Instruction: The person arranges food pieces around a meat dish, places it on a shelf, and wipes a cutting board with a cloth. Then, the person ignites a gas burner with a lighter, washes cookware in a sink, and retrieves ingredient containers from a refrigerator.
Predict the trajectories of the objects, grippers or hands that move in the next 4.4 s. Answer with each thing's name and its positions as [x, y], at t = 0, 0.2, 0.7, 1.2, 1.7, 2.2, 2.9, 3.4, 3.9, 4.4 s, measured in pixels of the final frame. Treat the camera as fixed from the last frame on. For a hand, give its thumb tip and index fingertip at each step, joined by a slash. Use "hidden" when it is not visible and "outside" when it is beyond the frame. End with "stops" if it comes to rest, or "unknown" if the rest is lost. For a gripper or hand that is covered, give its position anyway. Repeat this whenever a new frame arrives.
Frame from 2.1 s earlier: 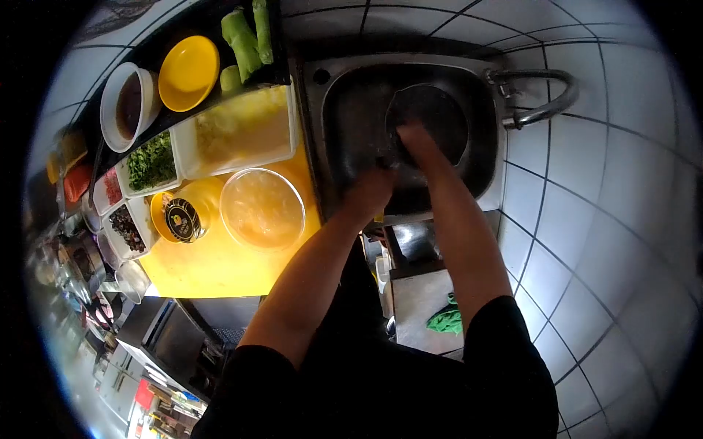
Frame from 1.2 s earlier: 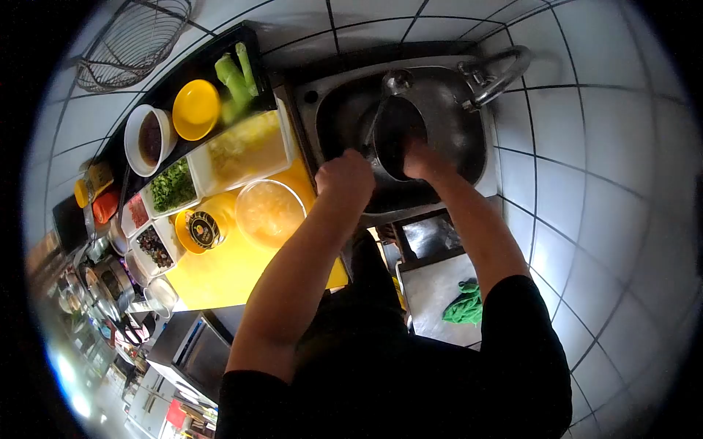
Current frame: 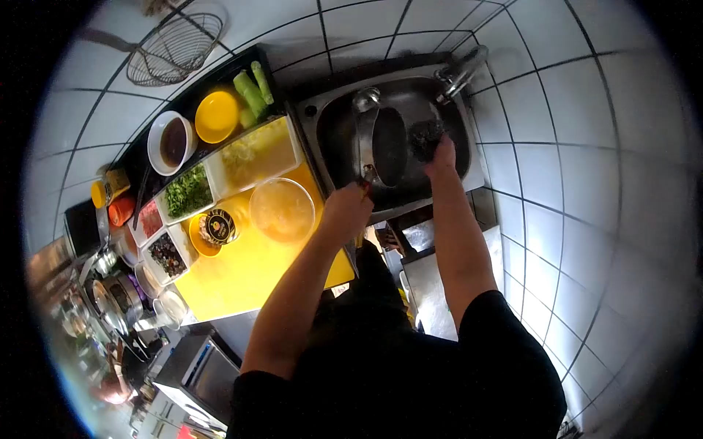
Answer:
steel pan with red handle: [383, 145] [391, 135] [389, 134] [390, 155] [412, 167] [492, 277] [489, 304] [485, 308] stops
steel ladle with yellow handle: [359, 116] [366, 121] [349, 120] [396, 156] [406, 159] [484, 250] [474, 316] [481, 310] [472, 328] [472, 328]
dark steel wool scrubber: [424, 139] [411, 167] [407, 154] [424, 114] [412, 118] [399, 123] stops
glass jar of yellow fruit with black lid: [223, 225] [223, 225] [223, 225] [223, 225] [223, 225] [223, 225] [223, 225] [223, 225] [231, 224] [233, 294]
left hand: [364, 202]/[359, 196] [367, 215]/[362, 200] [357, 224]/[353, 207] [357, 240]/[353, 210] [366, 243]/[367, 214] [434, 306]/[438, 297] [461, 326]/[462, 319] [403, 330]/[406, 320] [229, 252]/[220, 221] [231, 314]/[222, 298]
right hand: [437, 131]/[424, 126] [426, 157]/[410, 154] [425, 142]/[402, 135] [430, 127]/[441, 105] [492, 211]/[517, 192] [465, 326]/[488, 326] [454, 321]/[445, 306] [458, 319]/[450, 304] [465, 350]/[475, 341] [299, 241]/[305, 240]

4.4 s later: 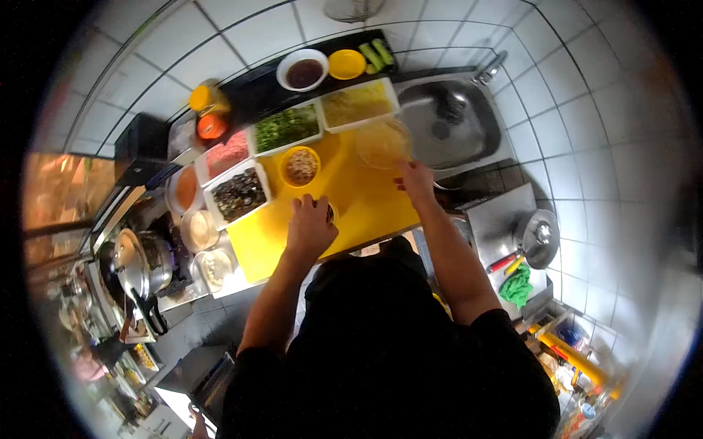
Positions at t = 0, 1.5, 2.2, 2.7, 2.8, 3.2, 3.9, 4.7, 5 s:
glass jar of yellow fruit with black lid: [327, 213] [278, 388] [223, 411] [187, 417] [181, 418] [165, 415] [149, 407] [138, 411] [127, 403]
round clear tub of yellow food: [383, 144] [267, 310] [186, 382] [154, 393] [149, 393] [139, 393] [127, 389] [121, 394] [119, 386]
left hand: [327, 225]/[324, 204] [280, 393]/[268, 395] [222, 415]/[216, 417] [186, 420]/[184, 422] [179, 421]/[178, 424] [163, 417]/[163, 419] [146, 408]/[149, 412] [136, 412]/[137, 413] [126, 404]/[125, 405]
right hand: [401, 162]/[401, 168] [278, 300]/[280, 304] [182, 373]/[184, 374] [148, 384]/[149, 383] [143, 385]/[144, 384] [134, 387]/[134, 386] [122, 383]/[123, 383] [119, 390]/[119, 390] [118, 383]/[119, 383]

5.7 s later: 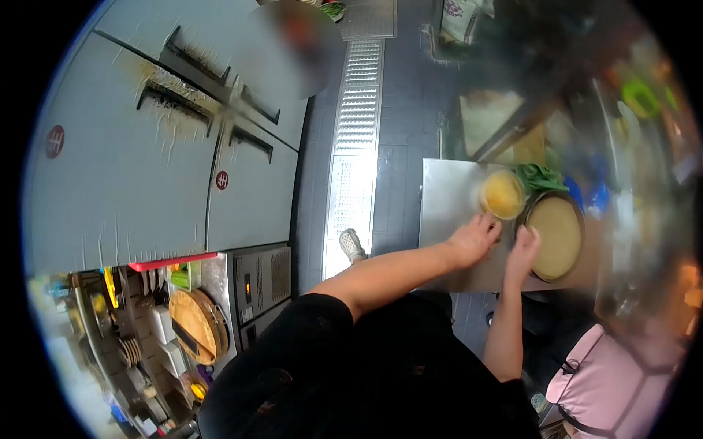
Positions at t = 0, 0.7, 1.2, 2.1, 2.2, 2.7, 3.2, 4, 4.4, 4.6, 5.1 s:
grey refrigerator door with blue lining: [176, 27] [176, 27] [176, 27] outside outside outside outside outside outside outside [196, 40]
white rectangular tub of shrimp: hidden hidden hidden outside outside outside outside [178, 38] [215, 58] [222, 88] [217, 183]
left hand: [483, 252]/[493, 226] [253, 218]/[251, 213] [301, 290]/[307, 296] [238, 158]/[233, 163] [230, 132]/[225, 136] [184, 11]/[174, 11] outside [177, 30]/[175, 27] [203, 62]/[195, 58] [209, 102]/[202, 100] [221, 187]/[211, 189]
right hand: [522, 229]/[527, 229] [228, 110]/[227, 84] [184, 59]/[195, 51] [286, 52]/[285, 50] [305, 54]/[304, 52] [350, 24]/[354, 25] [359, 20]/[364, 22] [361, 14]/[366, 16] [353, 18]/[355, 20] [316, 33]/[316, 36] [217, 105]/[222, 113]

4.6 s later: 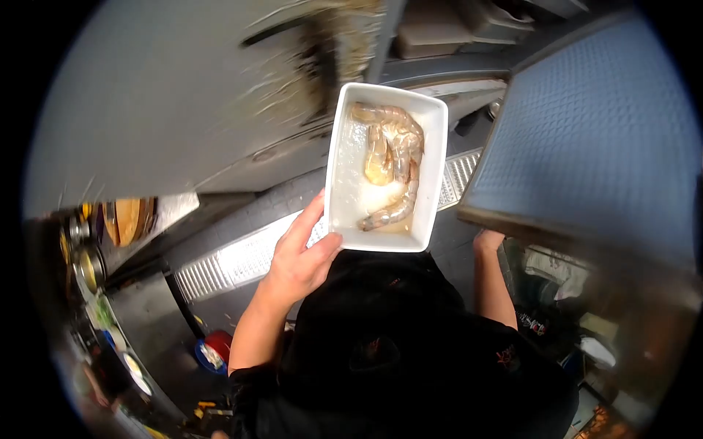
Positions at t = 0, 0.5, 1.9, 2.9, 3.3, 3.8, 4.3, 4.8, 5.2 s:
glass jar of yellow fruit with black lid: hidden hidden [341, 431] [341, 431] [341, 431] [341, 431] [327, 396] [311, 347] [298, 297]
round clear tub of yellow food: hidden hidden outside [372, 421] [375, 420] [376, 425] [374, 419] [383, 407] [360, 347]
grey refrigerator door with blue lining: [577, 143] [513, 109] stops
white rectangular tub of shrimp: [387, 167] [248, 250] hidden [126, 205] [126, 205] [126, 205] [126, 205] hidden hidden
grey refrigerator door with red sticker: [283, 164] [283, 164] [283, 164] [304, 167] [306, 178] [275, 301] [248, 311] stops
left hand: [338, 240]/[336, 233] [246, 331]/[236, 328] [370, 415]/[380, 417] [385, 417]/[390, 417] [388, 417]/[388, 412] [391, 418]/[390, 415] [388, 415]/[383, 417] [397, 406]/[387, 409] [373, 356]/[358, 358]
right hand: [502, 216]/[499, 207] [352, 181]/[347, 172] [181, 295]/[183, 288] [374, 160]/[370, 154] [389, 182]/[381, 175] [316, 361]/[302, 342] outside [340, 432]/[330, 431] [303, 308]/[282, 302]

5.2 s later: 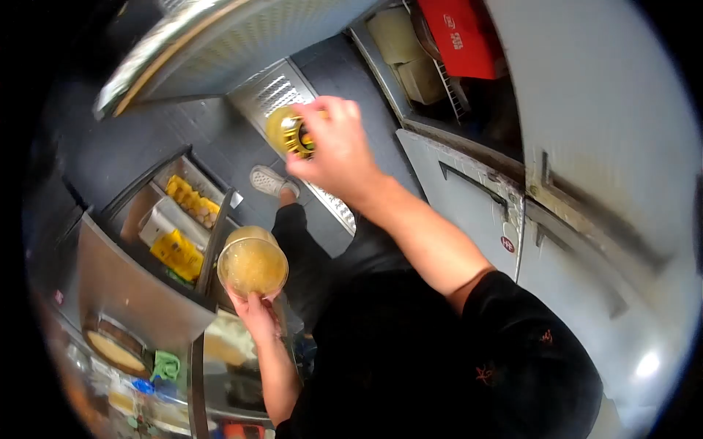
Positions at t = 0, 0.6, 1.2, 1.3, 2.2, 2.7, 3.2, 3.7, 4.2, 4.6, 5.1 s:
glass jar of yellow fruit with black lid: [293, 132] [392, 103] [439, 91] [448, 92] hidden hidden hidden hidden hidden hidden hidden
round clear tub of yellow food: [253, 263] [323, 106] [326, 97] [325, 97] [321, 95] [325, 98] [334, 93] [374, 79] [415, 86] [445, 98] [452, 104]
left hand: [256, 289]/[229, 268] [309, 113]/[308, 103] [316, 103]/[315, 94] [314, 103]/[312, 94] [311, 102]/[308, 93] [313, 105]/[312, 94] [321, 98]/[320, 89] [360, 76]/[361, 71] [371, 76]/[361, 64] [327, 81]/[320, 74] [321, 87]/[316, 83]
right hand: [294, 155]/[295, 113] [391, 106]/[404, 94] [442, 89]/[455, 95] [453, 87]/[465, 95] [464, 69]/[463, 69] [456, 74]/[451, 71] [415, 77]/[415, 76] [378, 90]/[374, 83] [416, 97]/[411, 92] [448, 104]/[445, 99] [456, 105]/[456, 100]

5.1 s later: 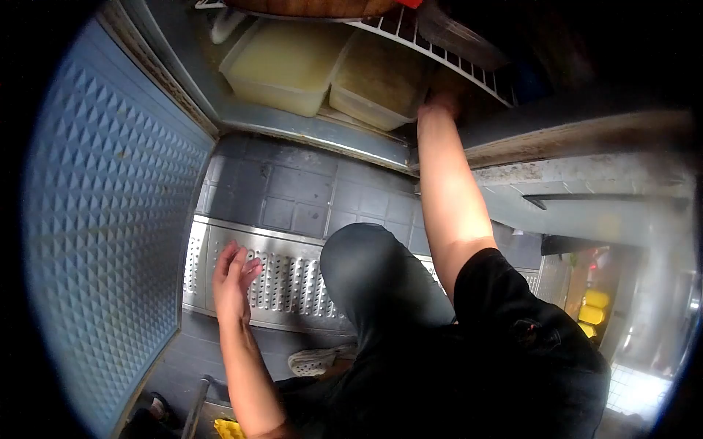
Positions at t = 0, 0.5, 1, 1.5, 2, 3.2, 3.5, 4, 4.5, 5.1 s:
round clear tub of yellow food: [448, 88] [447, 101] [443, 107] [438, 111] [438, 111] hidden hidden hidden hidden hidden
left hand: [240, 253]/[237, 245] [229, 304]/[228, 286] [242, 336]/[242, 314] [245, 337]/[224, 311] [306, 357]/[278, 336] unknown
right hand: [456, 84]/[447, 78] [445, 78]/[441, 70] [433, 109]/[426, 107] [215, 222]/[225, 199] [258, 334]/[226, 297] unknown

